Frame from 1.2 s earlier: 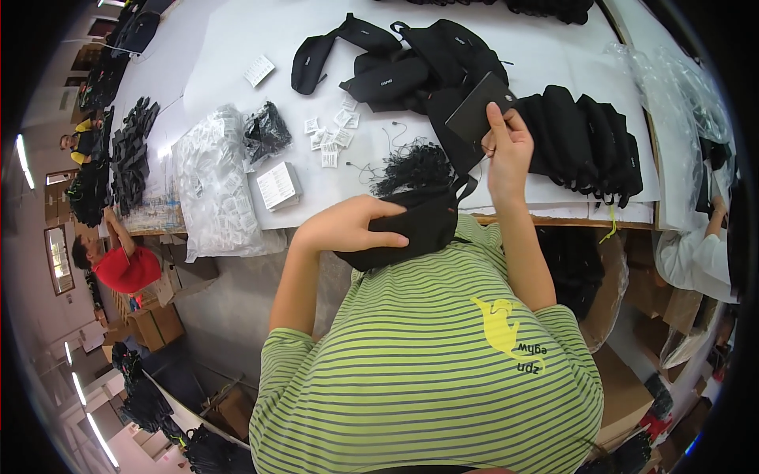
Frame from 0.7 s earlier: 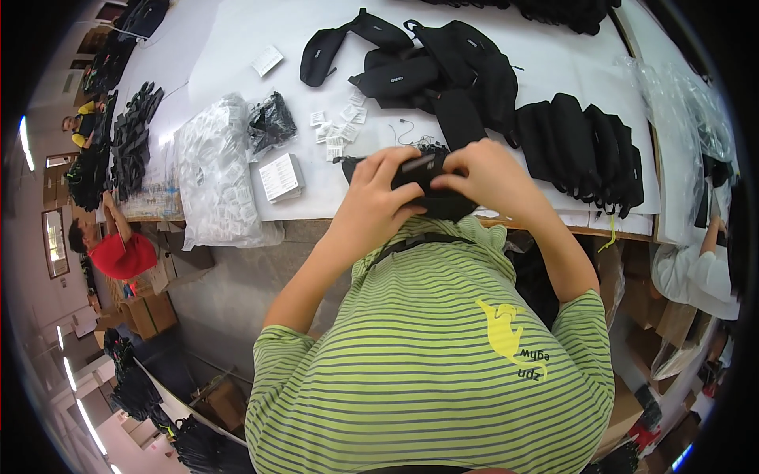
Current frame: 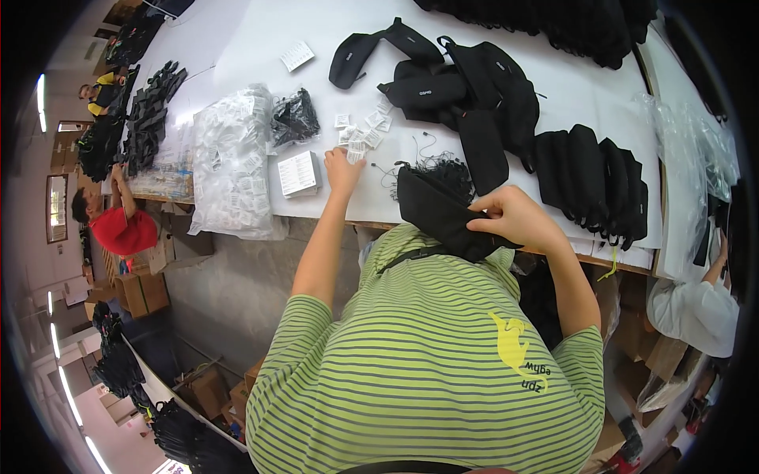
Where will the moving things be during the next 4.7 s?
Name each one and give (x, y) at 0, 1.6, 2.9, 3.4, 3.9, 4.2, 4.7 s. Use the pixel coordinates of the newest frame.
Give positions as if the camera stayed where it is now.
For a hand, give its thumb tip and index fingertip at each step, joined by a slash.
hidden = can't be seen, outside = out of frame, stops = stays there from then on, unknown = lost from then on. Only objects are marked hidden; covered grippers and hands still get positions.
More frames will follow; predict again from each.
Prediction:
black zippered pouch: (448, 216) (428, 183) (408, 159) (424, 155) (446, 202) (449, 238) (605, 174)
left hand: (358, 155)/(345, 150) (414, 160)/(415, 148) (392, 128)/(410, 130) (396, 141)/(407, 137) (410, 202)/(409, 172) (415, 220)/(425, 210) (295, 169)/(279, 167)
right hand: (474, 229)/(473, 212) (493, 170)/(479, 157) (440, 235)/(446, 230) (461, 212)/(447, 176) (485, 208)/(479, 177) (497, 239)/(490, 220) (597, 188)/(607, 174)

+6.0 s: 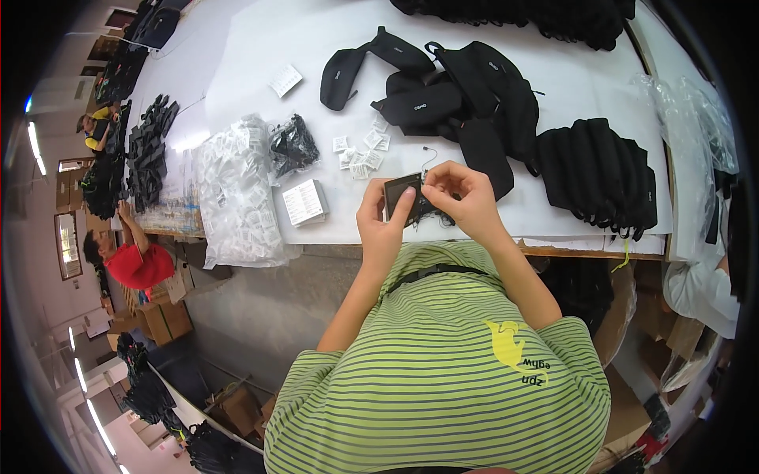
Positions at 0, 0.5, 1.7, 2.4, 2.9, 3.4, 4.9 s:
black zippered pouch: (486, 154) (486, 154) (486, 154) (478, 155) (446, 185) (426, 232) (430, 235)
black and white hang tag: (402, 197) (416, 207) (432, 229) (475, 185) (449, 226) hidden (442, 233)
black tag string: (423, 178) (428, 194) (443, 207) (486, 189) (456, 221) (442, 250) (447, 254)
left hand: (410, 192)/(403, 185) (415, 209)/(417, 195) (438, 202)/(436, 204) (441, 140)/(440, 131) (442, 213)/(441, 206) (429, 252)/(429, 240) (440, 256)/(438, 253)
right hand: (425, 189)/(428, 186) (434, 200)/(435, 195) (448, 211)/(450, 205) (485, 192)/(486, 198) (459, 231)/(460, 232) (445, 256)/(445, 246) (439, 198)/(434, 191)

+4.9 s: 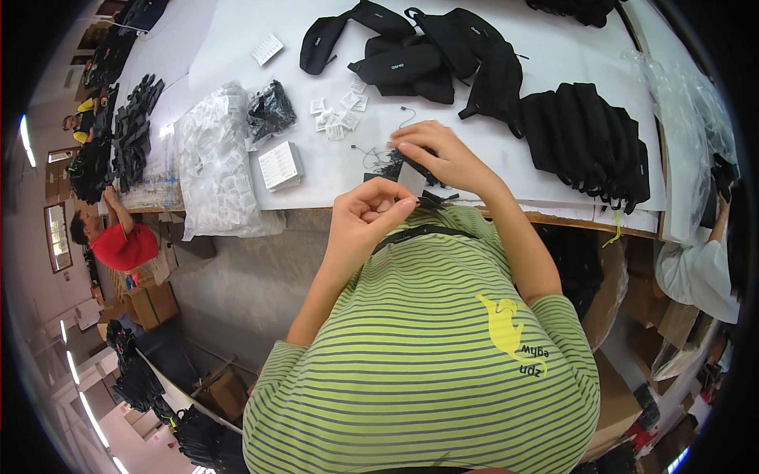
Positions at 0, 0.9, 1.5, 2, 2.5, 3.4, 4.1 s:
black zippered pouch: (397, 180) (396, 223) (392, 220) (399, 195) (399, 189) (404, 185) (404, 185)
black and white hang tag: (412, 180) (404, 231) (411, 197) (417, 169) stops
black tag string: (415, 199) (402, 199) (401, 201) (415, 184) (411, 180) (416, 173) (416, 172)
left hand: (407, 200)/(406, 198) (391, 199)/(395, 197) (388, 196)/(390, 199) (405, 192)/(402, 190) (402, 186)/(400, 185) (407, 179)/(405, 178) (407, 180)/(404, 176)
right hand: (408, 145)/(403, 140) (410, 231)/(397, 219) (403, 234)/(400, 225) (424, 183)/(418, 182) (423, 180)/(414, 177) (427, 172)/(418, 169) (427, 171)/(416, 169)

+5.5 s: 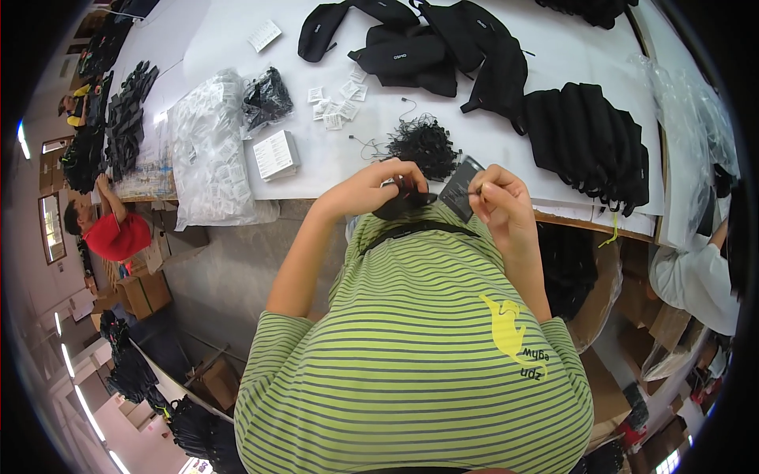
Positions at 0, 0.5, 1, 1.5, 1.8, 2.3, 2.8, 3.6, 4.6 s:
black zippered pouch: (401, 203) (390, 226) (393, 232) (368, 204) (376, 215) (414, 230) (427, 224) (445, 192) (387, 136)
black and white hang tag: (461, 188) (464, 188) (466, 232) (460, 226) (545, 139) (501, 111) (471, 134) hidden hidden
black tag string: (457, 194) (494, 213) (491, 185) (488, 167) (487, 159) (505, 170) (493, 186) hidden hidden
left hand: (394, 193)/(419, 190) (353, 227)/(361, 208) (357, 247)/(361, 231) (344, 217)/(339, 206) (355, 228)/(350, 213) (398, 247)/(396, 229) (409, 241)/(409, 221) (337, 126)/(323, 124) (373, 135)/(367, 116)
right hand: (483, 185)/(474, 188) (534, 202)/(519, 203) (469, 208)/(437, 173) (456, 260)/(448, 210) (544, 144)/(535, 149) (518, 106)/(503, 124) (479, 140)/(498, 163) (476, 230)/(483, 211) (469, 143)/(461, 144)

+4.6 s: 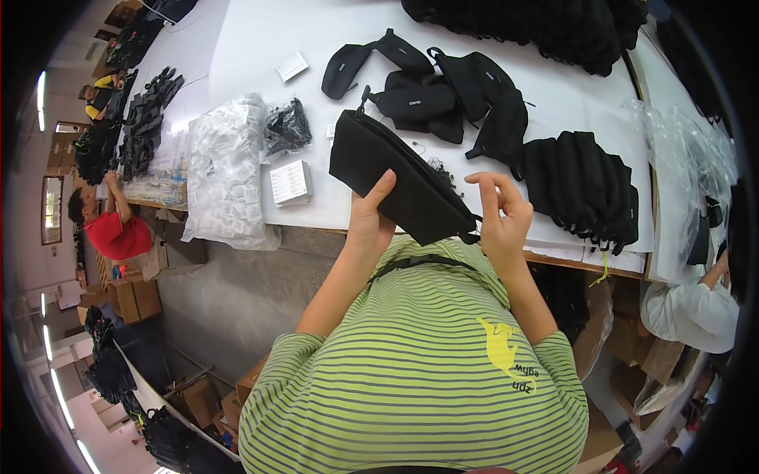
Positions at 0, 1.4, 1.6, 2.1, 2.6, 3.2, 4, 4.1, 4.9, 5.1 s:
black zippered pouch: (400, 175) (403, 176) (434, 189) (465, 194) (604, 175) (605, 184) stops
black tag string: hidden hidden hidden hidden hidden (462, 200) (464, 201) (470, 200) (487, 194) (491, 187)
left hand: (390, 172)/(385, 155) (378, 162)/(390, 158) (390, 191)/(366, 164) (382, 190)/(380, 169) (298, 194)/(270, 187) (291, 193)/(267, 186) (288, 190)/(265, 186) (287, 190)/(266, 185) (287, 187)/(271, 179) (289, 185)/(280, 177)
right hand: (472, 184)/(465, 185) (445, 221)/(437, 189) (461, 219)/(458, 187) (511, 199)/(516, 181) (590, 187)/(591, 171) (466, 202)/(470, 198) (465, 204)/(469, 201) (469, 203)/(472, 202) (489, 197)/(490, 198) (492, 190)/(487, 193)

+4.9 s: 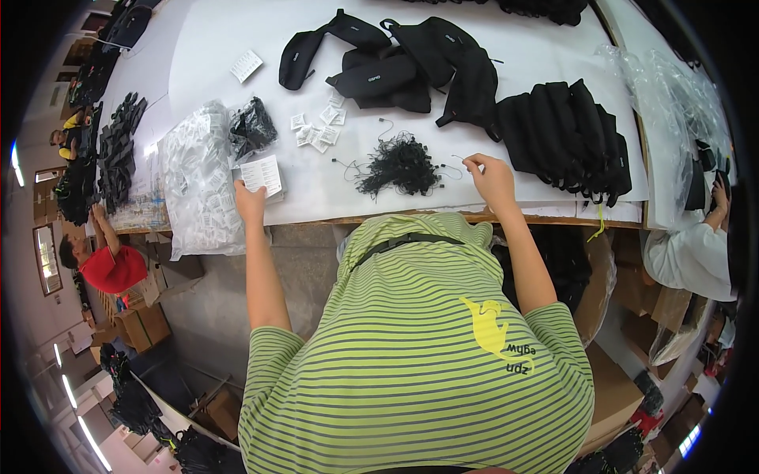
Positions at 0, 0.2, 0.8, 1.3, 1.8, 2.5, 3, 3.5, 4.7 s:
black zippered pouch: (471, 89) (471, 89) (471, 89) (471, 89) (471, 89) (471, 89) (472, 95) (451, 132) (439, 155)
black and white hang tag: (261, 175) (261, 181) (397, 177) (397, 180) (400, 182) (435, 175) (469, 170) (432, 187) hidden
black tag string: (465, 160) (467, 151) (423, 166) (419, 166) (422, 167) (448, 159) (480, 161) (444, 175) (437, 186)
left hand: (262, 187)/(245, 182) (263, 185)/(253, 179) (408, 179)/(398, 172) (408, 182)/(400, 177) (406, 184)/(401, 177) (443, 148)/(441, 150) (450, 141)/(445, 137) (434, 172)/(438, 167) (432, 185)/(430, 185)
right hand: (467, 163)/(468, 163) (468, 154)/(464, 158) (423, 174)/(424, 174) (422, 174)/(426, 176) (424, 174)/(428, 171) (454, 166)/(454, 170) (476, 166)/(478, 170) (444, 180)/(444, 173) (442, 181)/(445, 182)

